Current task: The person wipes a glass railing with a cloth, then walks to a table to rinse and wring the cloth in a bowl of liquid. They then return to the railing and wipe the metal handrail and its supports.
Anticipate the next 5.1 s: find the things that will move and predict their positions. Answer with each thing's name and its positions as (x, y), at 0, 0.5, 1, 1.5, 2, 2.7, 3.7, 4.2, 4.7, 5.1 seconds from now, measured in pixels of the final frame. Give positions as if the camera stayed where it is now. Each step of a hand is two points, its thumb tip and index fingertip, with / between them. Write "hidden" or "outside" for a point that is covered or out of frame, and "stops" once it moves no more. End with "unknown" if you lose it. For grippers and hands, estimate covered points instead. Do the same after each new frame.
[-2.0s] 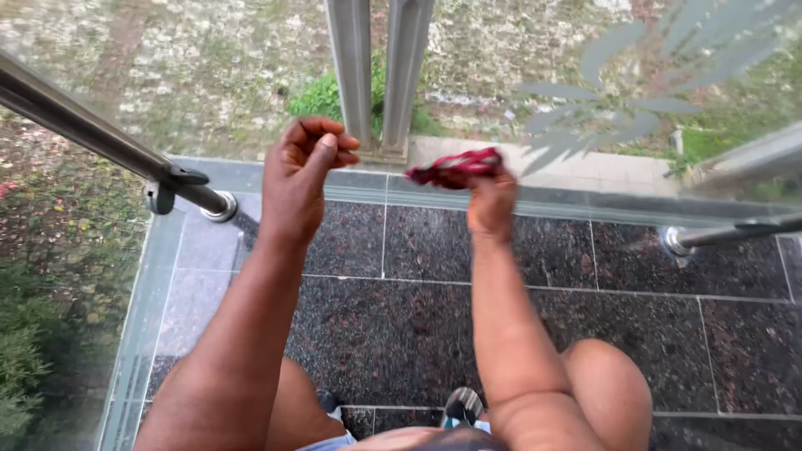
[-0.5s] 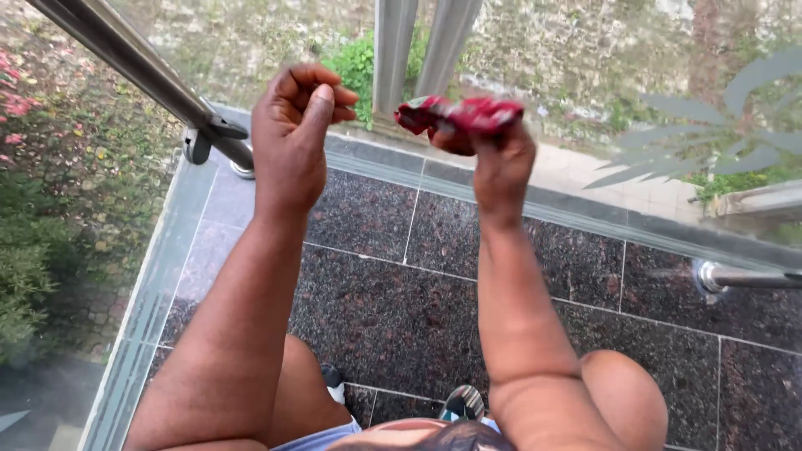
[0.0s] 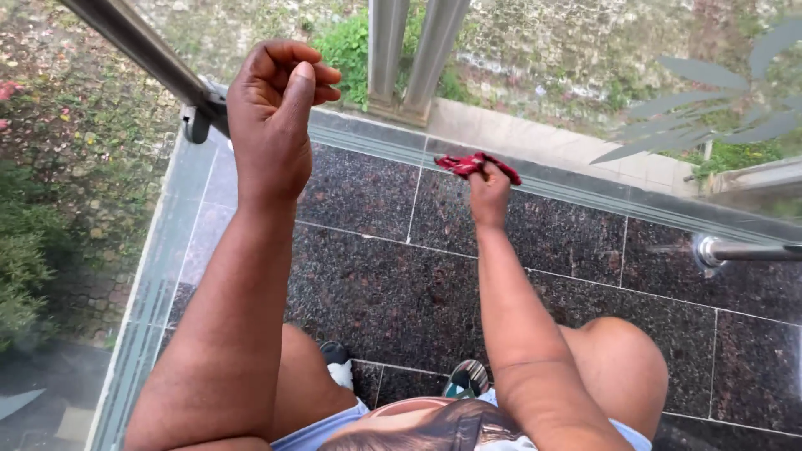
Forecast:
red patterned cloth: (476, 165) (416, 138) (396, 73) (394, 83) (475, 179) (441, 173) (339, 89) (342, 94) (351, 140) (334, 156)
left hand: (305, 64)/(313, 58) (301, 62)/(307, 53) (296, 59)/(304, 51) (300, 62)/(308, 54) (269, 55)/(280, 49) (268, 56)/(276, 48) (257, 51)/(266, 44) (252, 43)/(261, 45) (234, 41)/(240, 35) (206, 41)/(216, 39)
right hand: (471, 168)/(463, 162) (418, 139)/(414, 134) (419, 79)/(398, 71) (420, 92)/(404, 92) (468, 181)/(460, 175) (438, 176)/(432, 175) (343, 99)/(329, 81) (351, 100)/(338, 91) (358, 142)/(347, 137) (338, 159)/(336, 156)

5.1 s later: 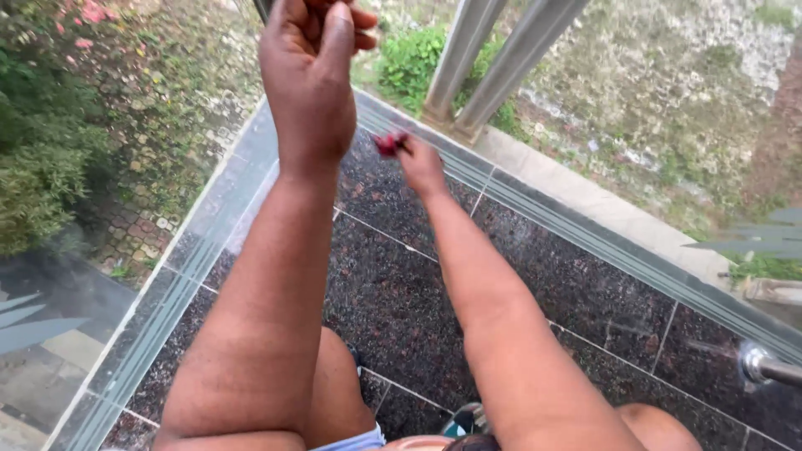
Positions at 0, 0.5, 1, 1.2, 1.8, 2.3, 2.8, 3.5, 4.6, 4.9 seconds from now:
red patterned cloth: (391, 143) (367, 80) (391, 99) (443, 137) (559, 221) (554, 168) (730, 205) outside (587, 237) outside
left hand: (339, 4)/(350, 4) (342, 9)/(352, 7) (344, 19)/(354, 13) (350, 12)/(363, 6) (433, 77)/(443, 75) (519, 147)/(527, 143) (547, 169)/(552, 169) (562, 211)/(568, 211) (559, 247)/(559, 247) (553, 248)/(552, 247)
right hand: (395, 147)/(393, 144) (359, 89)/(348, 78) (400, 107)/(390, 95) (328, 103)/(327, 96) (553, 217)/(547, 219) (575, 179)/(557, 177) (748, 216)/(728, 219) outside (609, 239)/(615, 238) outside

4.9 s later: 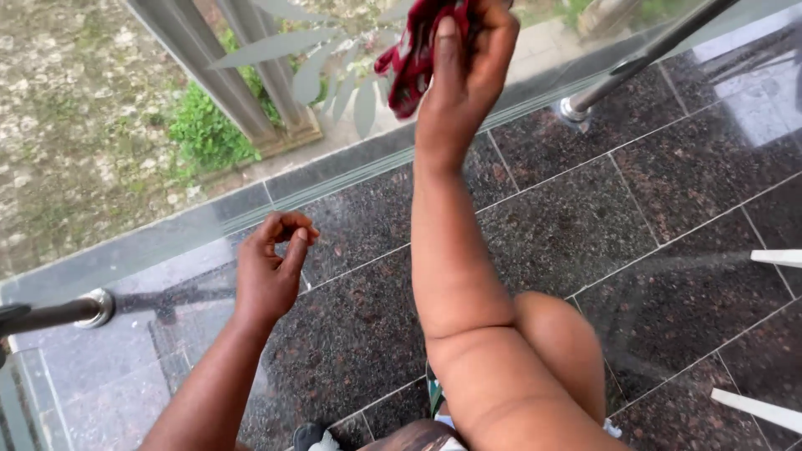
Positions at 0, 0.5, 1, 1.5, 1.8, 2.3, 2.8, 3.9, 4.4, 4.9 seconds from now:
red patterned cloth: (417, 53) (425, 96) (421, 158) (481, 91) (453, 112) (441, 137) (544, 20) outside outside outside
left hand: (302, 229)/(305, 227) (316, 240)/(318, 236) (355, 237)/(359, 237) (362, 240)/(365, 238) (363, 239)/(366, 236) (363, 231)/(366, 229) (367, 240)/(370, 239) (368, 231)/(371, 228) stops
right hand: (443, 39)/(461, 16) (444, 75)/(443, 67) (443, 141)/(433, 141) (499, 75)/(498, 71) (466, 100)/(465, 96) (469, 120)/(458, 117) (556, 5)/outside outside outside outside

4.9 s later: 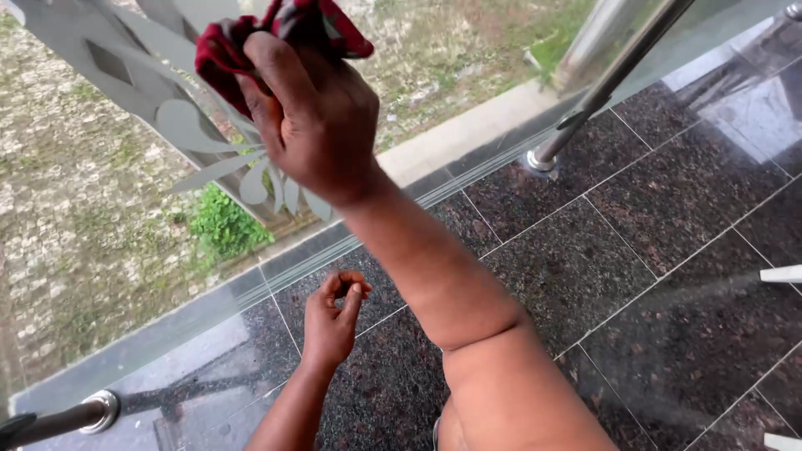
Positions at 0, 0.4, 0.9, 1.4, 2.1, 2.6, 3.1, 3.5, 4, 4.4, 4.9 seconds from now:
red patterned cloth: (278, 40) (491, 30) (518, 49) (464, 58) (468, 110) (501, 144) (374, 234) (295, 292) (230, 394) (238, 357) (256, 194)
left hand: (358, 285)/(361, 285) (358, 286)/(362, 285) (357, 279)/(361, 277) (364, 279)/(368, 278) (368, 274)/(371, 274) (359, 269)/(362, 266) (356, 257)/(359, 252) (340, 255)/(341, 246) (357, 330)/(365, 290) (179, 361)/(201, 308) (12, 183)/(42, 181)
right hand: (256, 67)/(260, 38) (490, 9)/outside (527, 45)/(522, 39) (500, 24)/(497, 23) (486, 103)/(483, 101) (520, 132)/(509, 133) (364, 228)/(356, 225) (295, 277)/(287, 280) (231, 365)/(218, 370) (286, 307)/(275, 306) (318, 156)/(281, 158)

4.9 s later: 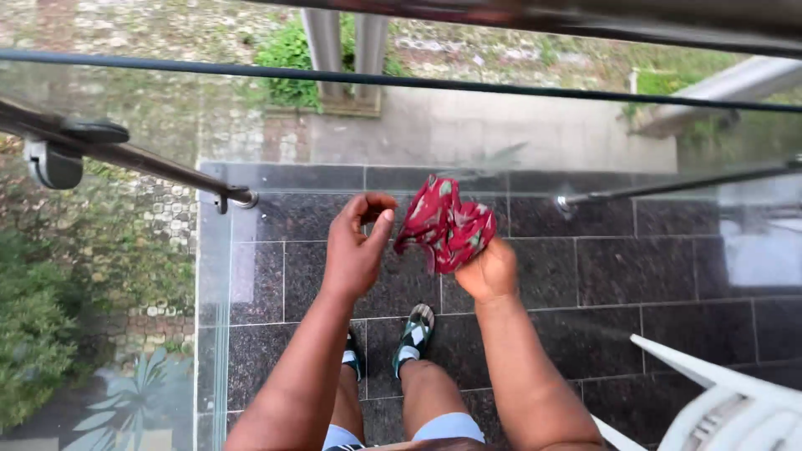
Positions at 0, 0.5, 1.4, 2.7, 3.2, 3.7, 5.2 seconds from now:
red patterned cloth: (444, 227) (548, 277) outside outside outside outside outside
left hand: (391, 216)/(391, 210) (494, 240)/(501, 243) (698, 386)/(697, 392) outside outside outside outside
right hand: (486, 229)/(466, 215) (630, 280)/(588, 252) outside outside outside outside unknown

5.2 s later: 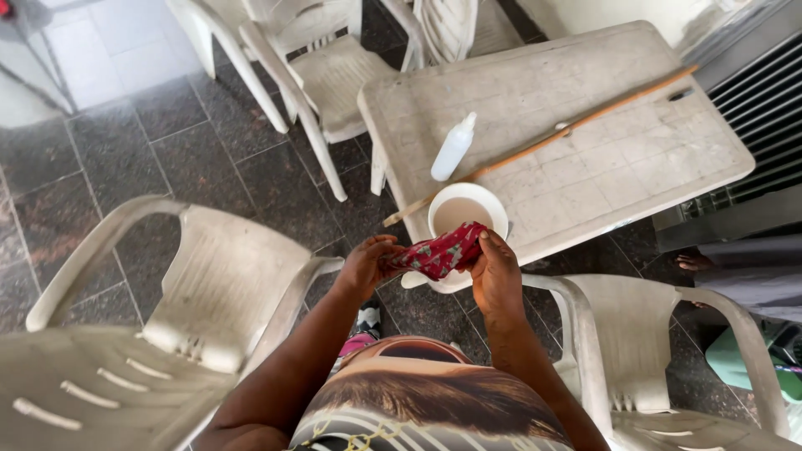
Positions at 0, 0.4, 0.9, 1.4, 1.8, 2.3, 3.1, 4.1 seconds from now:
red patterned cloth: (439, 252) (437, 216) (447, 200) (460, 194) (463, 192) (465, 195) (464, 189) (462, 188)
left hand: (388, 240)/(393, 237) (399, 203)/(405, 207) (423, 173)/(426, 178) (464, 173)/(457, 174) (469, 200)/(455, 185) (477, 208)/(457, 183) (464, 208)/(452, 183) (459, 209)/(453, 193)
right hand: (487, 231)/(470, 223) (478, 190)/(467, 191) (466, 166)/(467, 181) (461, 179)/(467, 179) (461, 185)/(466, 177) (463, 185)/(465, 178) (469, 174)/(468, 172) (470, 179)/(463, 176)

